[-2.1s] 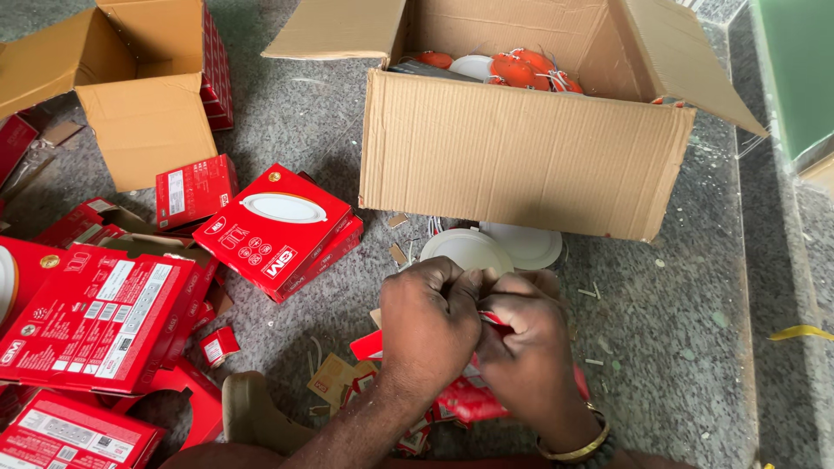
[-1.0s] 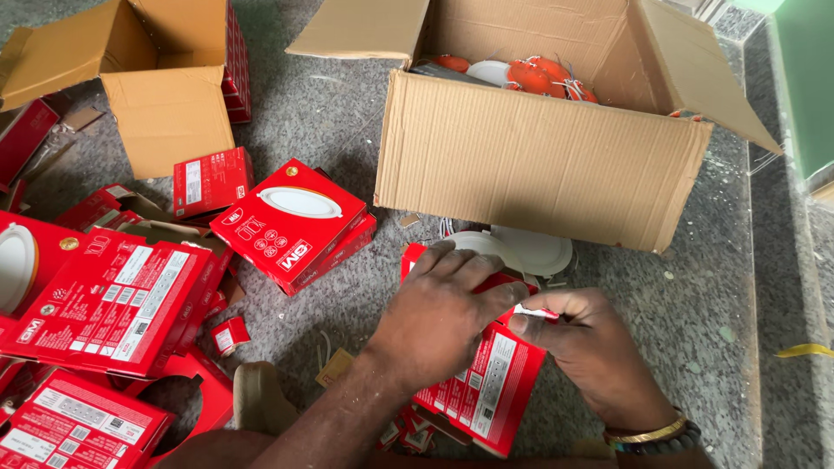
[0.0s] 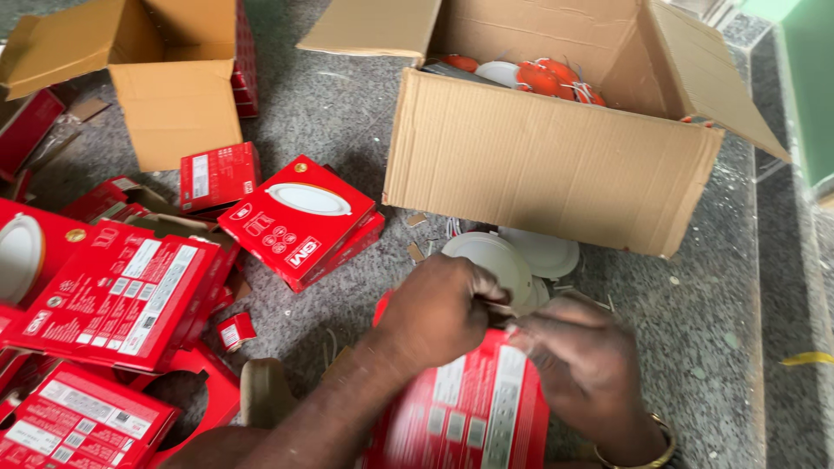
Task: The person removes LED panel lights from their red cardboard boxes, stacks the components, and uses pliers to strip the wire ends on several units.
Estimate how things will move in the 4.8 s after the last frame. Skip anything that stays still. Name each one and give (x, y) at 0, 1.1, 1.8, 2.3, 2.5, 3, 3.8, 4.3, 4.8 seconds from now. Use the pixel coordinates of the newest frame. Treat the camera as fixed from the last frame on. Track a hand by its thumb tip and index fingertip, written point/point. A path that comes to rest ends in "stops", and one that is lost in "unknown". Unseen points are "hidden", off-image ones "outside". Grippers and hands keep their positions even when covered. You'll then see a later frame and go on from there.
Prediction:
red LED light box: (463, 397) (436, 302) (527, 291) (514, 284) (353, 200) outside outside hidden hidden
red LED light box: (297, 219) (297, 219) (297, 219) (297, 219) (297, 219) (297, 219) (428, 200) (524, 269) (493, 268)
small red QR-code tab: hidden (605, 299) (566, 310) (545, 316) (538, 318) hidden hidden hidden hidden
left hand: (483, 306)/(507, 298) (446, 317)/(457, 271) (412, 250)/(432, 273) (469, 301)/(470, 270) (313, 192)/(311, 207) (78, 185)/(71, 195) (407, 260)/(402, 235) (490, 322)/(498, 305) (386, 253)/(394, 262)
right hand: (512, 336)/(519, 325) (614, 299)/(599, 292) (560, 326)/(559, 279) (593, 283)/(568, 266) (527, 329)/(522, 305) (479, 365)/(480, 350) (509, 287)/(485, 278) (556, 283)/(527, 276) (524, 309)/(596, 226)

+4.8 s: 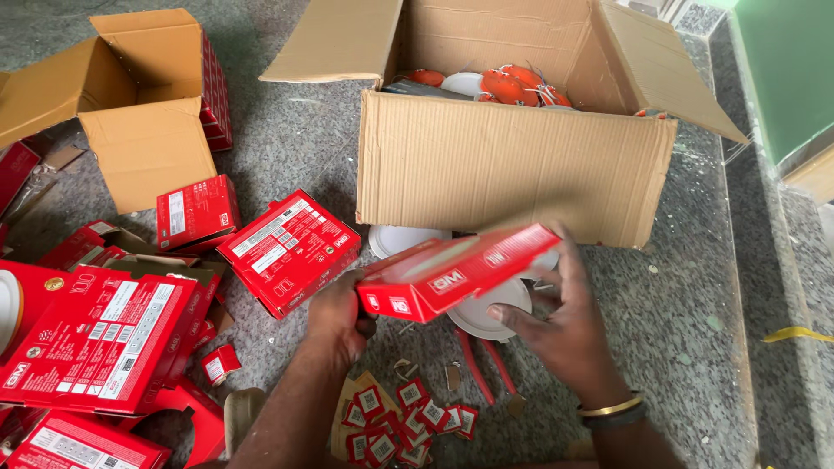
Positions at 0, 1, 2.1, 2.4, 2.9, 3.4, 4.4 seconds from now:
red LED light box: (456, 274) (442, 274) (417, 311) (432, 318) (436, 305) (446, 308) (453, 312)
left hand: (358, 268)/(367, 275) (378, 248)/(359, 252) (395, 288)/(406, 267) (433, 305)/(431, 266) (410, 291)/(412, 259) (426, 314)/(426, 264) (463, 309)/(441, 258)
right hand: (491, 311)/(554, 223) (526, 273)/(517, 280) (482, 321)/(474, 311) (481, 308)/(477, 275) (499, 301)/(496, 284) (501, 291)/(488, 280) (488, 311)/(482, 293)

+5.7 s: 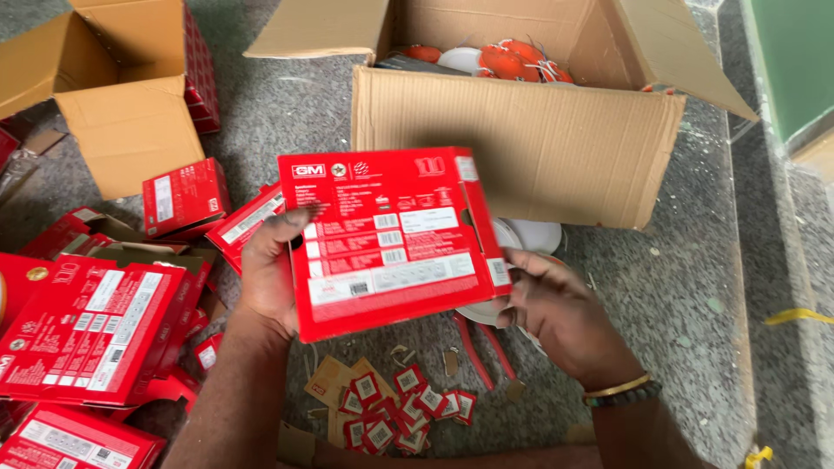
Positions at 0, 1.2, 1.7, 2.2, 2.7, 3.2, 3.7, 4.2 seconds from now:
red LED light box: (388, 238) (413, 373) (421, 387) (419, 367) (466, 243) (422, 245) (246, 246) (246, 246)
small red QR-code tab: (498, 272) (474, 356) (480, 338) (478, 337) (509, 358) (508, 338) (459, 331) (468, 345)
left hand: (300, 220)/(333, 206) (460, 326)/(464, 325) (463, 316)/(463, 311) (460, 302)/(465, 277) (482, 308)/(510, 257) (449, 286)/(460, 234) (439, 300)/(440, 271) (475, 318)/(478, 328)
right hand: (510, 296)/(495, 259) (479, 337)/(488, 338) (473, 365)/(504, 355) (475, 345)/(494, 348) (511, 347)/(501, 344) (494, 345)/(498, 348) (481, 336)/(478, 326) (468, 348)/(485, 365)

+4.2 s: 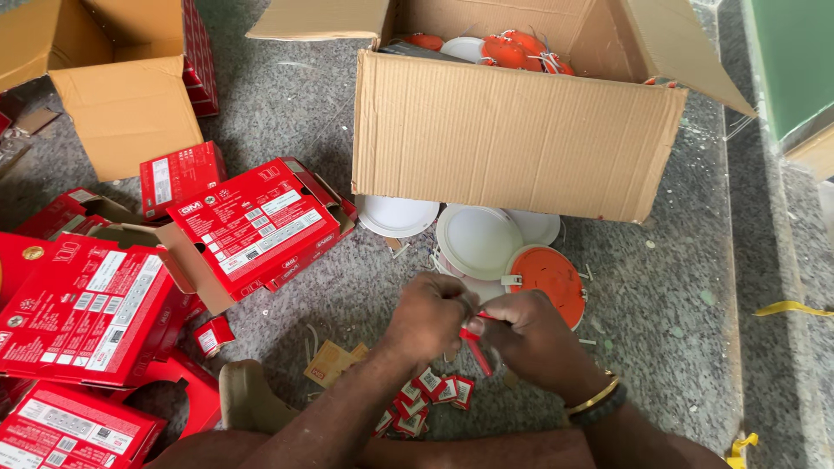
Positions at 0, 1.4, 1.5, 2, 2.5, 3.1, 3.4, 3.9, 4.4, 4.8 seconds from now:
red LED light box: (254, 227) (254, 227) (254, 227) (254, 227) (273, 218) outside stops
red LED light box: (319, 195) (319, 195) (319, 195) (319, 195) (319, 195) (319, 195) (277, 217) (405, 241) (480, 270) (490, 280)
small red QR-code tab: (474, 326) (420, 349) (413, 362) (405, 362) (405, 362) (405, 362) (405, 362) (405, 362) (405, 362) hidden
left hand: (479, 303)/(482, 313) (420, 331)/(424, 326) (403, 350)/(400, 357) (332, 234)/(329, 234) (205, 246)/(180, 276) (243, 230)/(241, 236) (276, 248)/(273, 256) (353, 274)/(355, 246) (432, 253)/(421, 267) (423, 274)/(423, 274)
right hand: (471, 332)/(487, 349) (457, 362)/(456, 359) (444, 388)/(445, 376) (467, 375)/(471, 363) (555, 277)/(554, 283) (538, 279)/(537, 285) (530, 283)/(530, 288) (494, 258)/(469, 252) (537, 240)/(511, 244) (549, 244)/(522, 249)

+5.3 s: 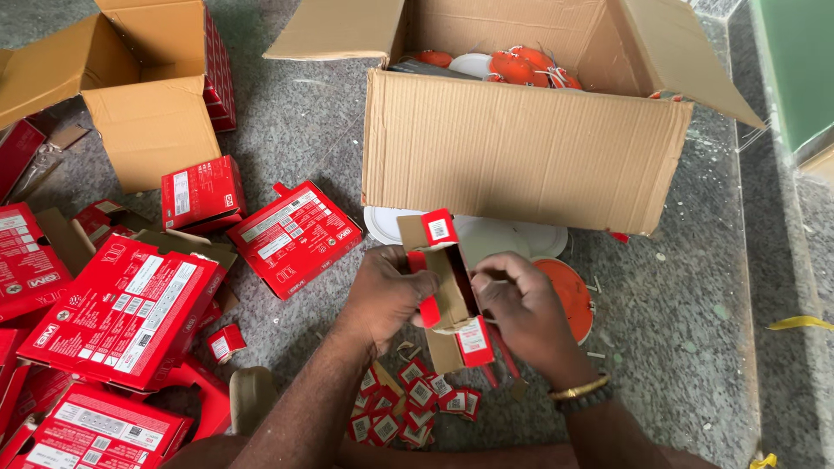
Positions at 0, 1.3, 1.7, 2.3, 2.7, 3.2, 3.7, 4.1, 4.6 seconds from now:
red LED light box: (450, 289) (474, 305) (465, 323) (452, 370) (465, 364) (478, 359) (498, 365) (435, 382) (402, 390)
small red QR-code tab: (439, 229) (465, 241) hidden hidden hidden hidden hidden hidden hidden
left hand: (442, 281)/(444, 273) (441, 302)/(453, 273) (463, 300)/(466, 228) (480, 306)/(472, 313) (464, 295)/(457, 298) (480, 328)/(466, 302) (479, 321)/(472, 295) (503, 307)/(483, 322) (480, 281)/(449, 305)
right hand: (484, 281)/(476, 274) (505, 289)/(487, 292) (490, 322)/(475, 315) (465, 326)/(460, 322) (463, 334)/(463, 330) (500, 308)/(485, 276) (492, 343)/(489, 316) (500, 344)/(497, 343) (475, 349)/(482, 351)

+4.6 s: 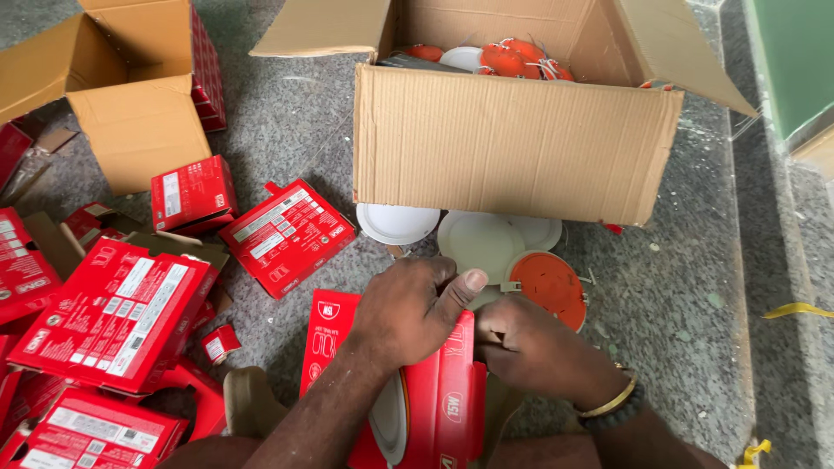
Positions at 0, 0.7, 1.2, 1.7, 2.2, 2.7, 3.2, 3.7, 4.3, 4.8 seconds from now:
red LED light box: (397, 384) (400, 337) (456, 259) (457, 265) (458, 275) (574, 178) (369, 228) (72, 205) stops
round orange-backed LED panel light: hidden hidden hidden (389, 279) (410, 313) (445, 368) stops
small red QR-code tab: hidden hidden hidden hidden hidden hidden (542, 265) (479, 299) (472, 317) (473, 301)
left hand: (475, 273)/(445, 298) (307, 235)/(337, 260) (369, 237)/(402, 267) (439, 309)/(406, 282) (416, 295)/(395, 290) (404, 237)/(377, 213) (266, 208)/(286, 208) (458, 278)/(461, 273) (471, 292)/(465, 310) (373, 224)/(380, 253)
right hand: (472, 342)/(478, 344) (454, 376)/(460, 262) (491, 303)/(496, 276) (499, 277)/(520, 273) (499, 274)/(506, 283) (633, 225)/(669, 216) (543, 276)/(543, 239) (481, 304)/(477, 310) (459, 326)/(461, 338) (467, 310)/(451, 316)

